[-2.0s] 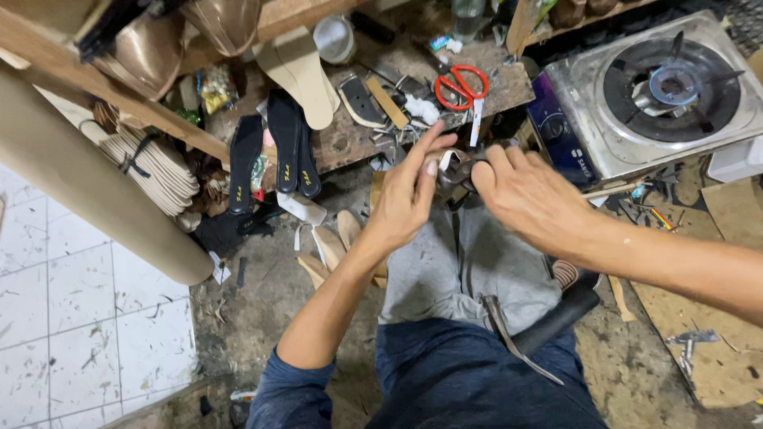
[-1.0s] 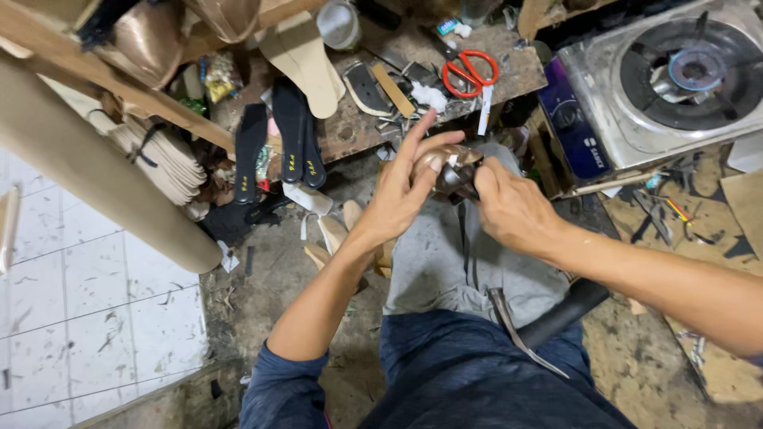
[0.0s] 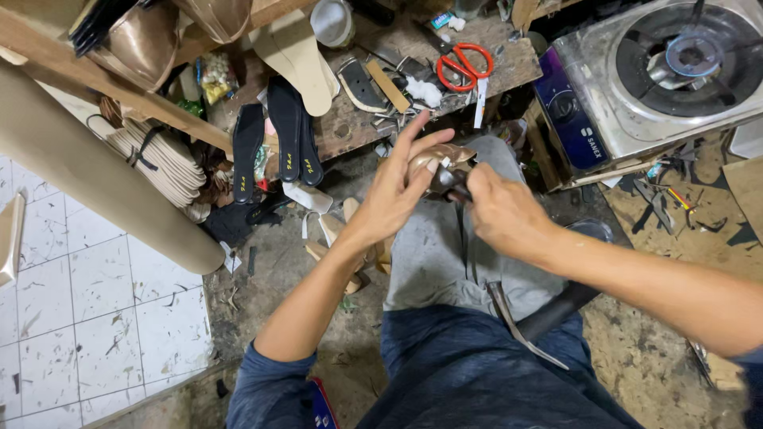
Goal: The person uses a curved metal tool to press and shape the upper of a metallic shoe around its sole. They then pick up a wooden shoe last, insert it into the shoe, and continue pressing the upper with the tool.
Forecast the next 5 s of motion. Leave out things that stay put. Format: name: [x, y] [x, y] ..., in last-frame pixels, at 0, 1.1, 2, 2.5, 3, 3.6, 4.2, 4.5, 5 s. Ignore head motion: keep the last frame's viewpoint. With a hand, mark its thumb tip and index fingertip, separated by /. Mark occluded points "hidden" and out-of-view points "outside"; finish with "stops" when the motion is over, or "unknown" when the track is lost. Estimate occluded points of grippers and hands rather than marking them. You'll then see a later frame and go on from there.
metallic bronze shoe on a wooden last: [438, 164] [435, 170] [433, 171] [433, 172] [434, 175] [434, 176] [430, 178] stops
dark metal lasting pincers: [460, 189] [487, 180] [453, 199] [452, 194] [455, 196] [456, 202] [450, 205] [429, 220] [453, 321]
left hand: [430, 166]/[424, 109] [414, 176]/[411, 108] [417, 174]/[414, 128] [417, 181]/[406, 122] [411, 186]/[407, 129] [411, 186]/[410, 136] [409, 190]/[408, 147] [408, 187]/[414, 166] [431, 178]/[433, 141]
right hand: [474, 197]/[475, 178] [463, 184]/[477, 184] [451, 205]/[458, 179] [461, 214]/[469, 196] [467, 222]/[470, 208] [446, 223]/[456, 214] [437, 221]/[447, 219] [420, 233]/[432, 221] [541, 299]/[528, 258]

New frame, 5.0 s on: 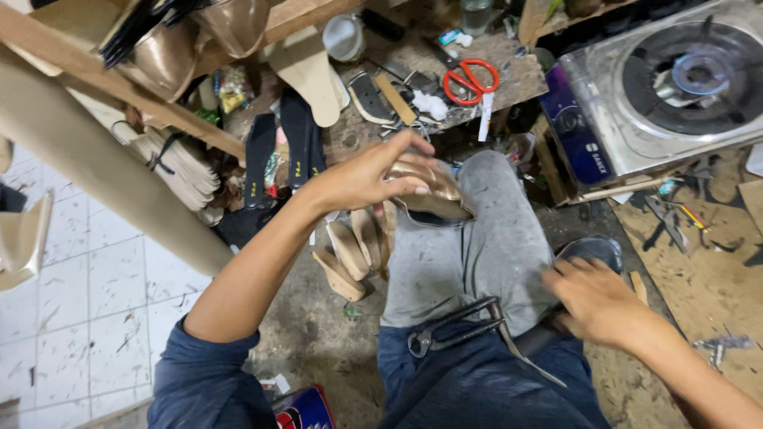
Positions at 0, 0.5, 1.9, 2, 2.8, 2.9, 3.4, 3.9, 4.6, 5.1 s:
metallic bronze shoe on a wooden last: [429, 191] [461, 220] [470, 227] [470, 232] stops
cobbler's hammer with curved metal head and black handle: [536, 338] [580, 283] [560, 234] [527, 216] [497, 187] [509, 188] [554, 227] [510, 181] [558, 206] [531, 220]
left hand: [432, 189]/[435, 153] [467, 174]/[468, 165] [450, 138]/[487, 164] [449, 138]/[486, 164] [450, 142]/[480, 160] [448, 140]/[482, 159] [450, 140]/[488, 165] [447, 135]/[485, 161] [448, 142]/[488, 165] [458, 147]/[484, 167]
right hand: [544, 314]/[531, 271] [580, 309]/[585, 289] [533, 251]/[539, 232] [515, 240]/[523, 229] [507, 212]/[509, 195] [512, 215]/[518, 205] [522, 231]/[526, 215] [509, 206]/[519, 196] [523, 210]/[527, 211] [523, 247]/[528, 247]

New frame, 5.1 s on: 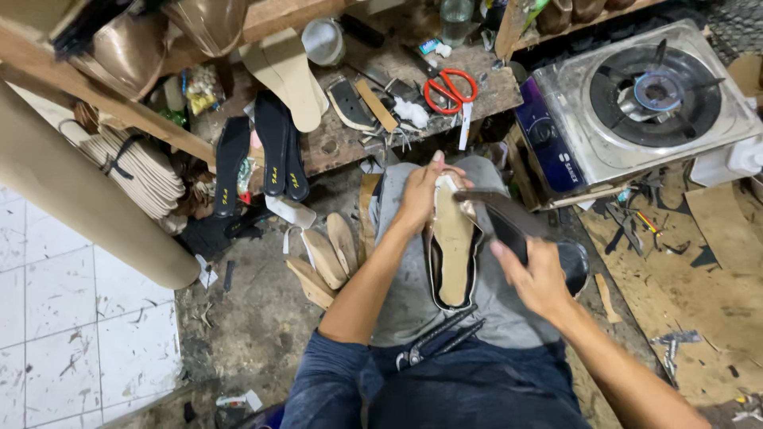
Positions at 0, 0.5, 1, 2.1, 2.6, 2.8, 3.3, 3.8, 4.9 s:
metallic bronze shoe on a wooden last: [453, 241] [464, 232] [481, 204] [465, 192] [479, 232] [486, 183] [454, 200] [450, 182] [450, 151]
dark metal lasting pincers: [438, 340] [438, 340] [438, 340] [438, 340] [438, 340] [438, 340] [438, 340] [438, 340] [489, 228]
cobbler's hammer with curved metal head and black handle: [513, 226] [521, 345] stops
left hand: [437, 154]/[462, 174] [400, 122]/[437, 150] [453, 72]/[501, 111] [452, 225]/[441, 181] [435, 218]/[449, 218] [442, 225]/[418, 199] [453, 220]/[429, 160] [455, 211]/[429, 139] [460, 173]/[449, 116]
right hand: [501, 253]/[505, 253] [533, 272]/[520, 233] [501, 271]/[533, 223] [462, 298]/[501, 248] [482, 274]/[498, 227] [474, 205]/[496, 114] [450, 199]/[452, 140] [494, 221]/[499, 208] [485, 228]/[479, 219]

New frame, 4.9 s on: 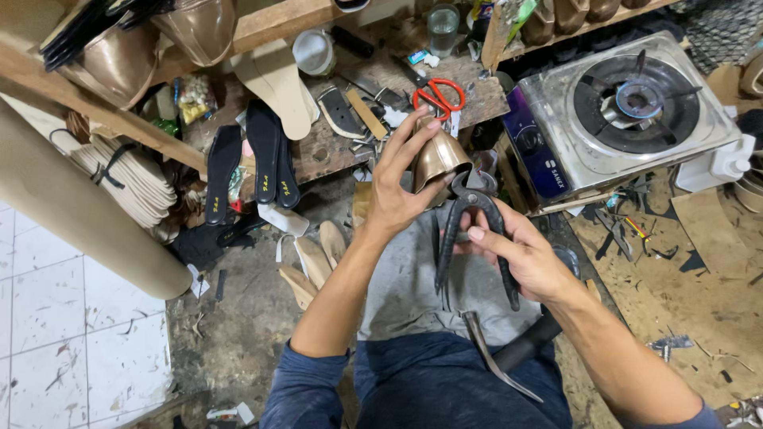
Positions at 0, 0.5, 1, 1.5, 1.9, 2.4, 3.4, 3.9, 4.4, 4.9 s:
metallic bronze shoe on a wooden last: [439, 158] [446, 162] [438, 168] [435, 179] [441, 235] [444, 249] [445, 193] [449, 194] [440, 183] [439, 183]
dark metal lasting pincers: [475, 232] [471, 198] [442, 334] [442, 334] [442, 334] [442, 334] [469, 260] [478, 251] [475, 220] [436, 233]
left hand: [449, 180]/[436, 125] [445, 187]/[446, 132] [431, 174]/[426, 127] [437, 197]/[428, 150] [447, 267]/[388, 208] [447, 277]/[406, 263] [432, 207]/[434, 175] [427, 211]/[435, 183] [412, 212]/[414, 179] [407, 215]/[421, 183]
right hand: [475, 234]/[468, 225] [456, 208]/[462, 197] [452, 237]/[460, 216] [450, 190]/[450, 153] [462, 251]/[460, 224] [468, 265]/[466, 244] [463, 252]/[463, 246] [474, 230]/[462, 226] [464, 217]/[465, 216] [441, 245]/[446, 231]

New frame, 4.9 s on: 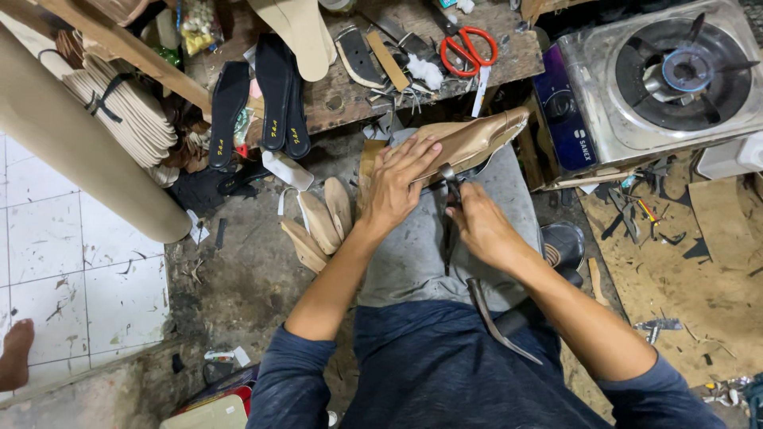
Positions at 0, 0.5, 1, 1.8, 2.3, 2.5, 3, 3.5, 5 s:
dark metal lasting pincers: [454, 195] [453, 200] [476, 173] [500, 155] [501, 159] [504, 154] [501, 162] [448, 282] [459, 311]
cobbler's hammer with curved metal head and black handle: [511, 322] [511, 322] [511, 322] [511, 322] [511, 322] [511, 322] [511, 322] [511, 322] [531, 149]
left hand: [420, 177]/[438, 143] [421, 180]/[436, 144] [438, 164]/[438, 124] [452, 162]/[458, 114] [461, 154]/[464, 111] [461, 154]/[461, 121] [473, 146]/[475, 124] [478, 142]/[473, 120] [447, 176]/[464, 133]
right hand: [451, 210]/[458, 196] [448, 207]/[462, 201] [493, 203]/[491, 186] [509, 190]/[504, 171] [495, 180]/[499, 170] [510, 185]/[506, 170] [507, 186]/[503, 174] [462, 306]/[451, 281] [500, 170]/[507, 164]

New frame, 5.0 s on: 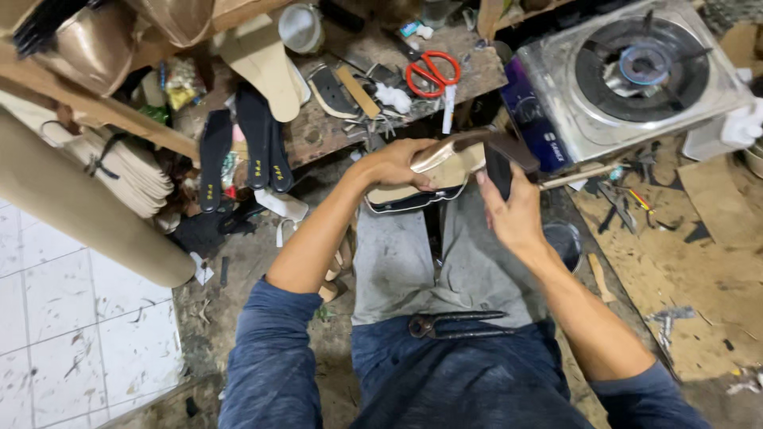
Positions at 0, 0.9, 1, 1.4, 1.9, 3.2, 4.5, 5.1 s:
dark metal lasting pincers: [453, 324] [453, 324] [453, 324] [453, 324] [453, 324] [453, 324] [450, 253] [450, 210]
cobbler's hammer with curved metal head and black handle: [498, 160] [490, 192] [480, 199] [504, 184] [439, 191] [510, 159] [509, 324] [509, 324]
left hand: [431, 191]/[443, 148] [434, 191]/[450, 152] [438, 193]/[452, 148] [402, 186]/[389, 164] [402, 187]/[391, 162] [398, 185]/[386, 163] [407, 188]/[411, 167] [418, 198]/[420, 175]
right hand: [479, 181]/[486, 174] [475, 202]/[485, 177] [463, 207]/[468, 191] [475, 195]/[474, 195] [433, 208]/[436, 191] [495, 173]/[499, 175] [438, 265]/[442, 256] [445, 223]/[453, 211]

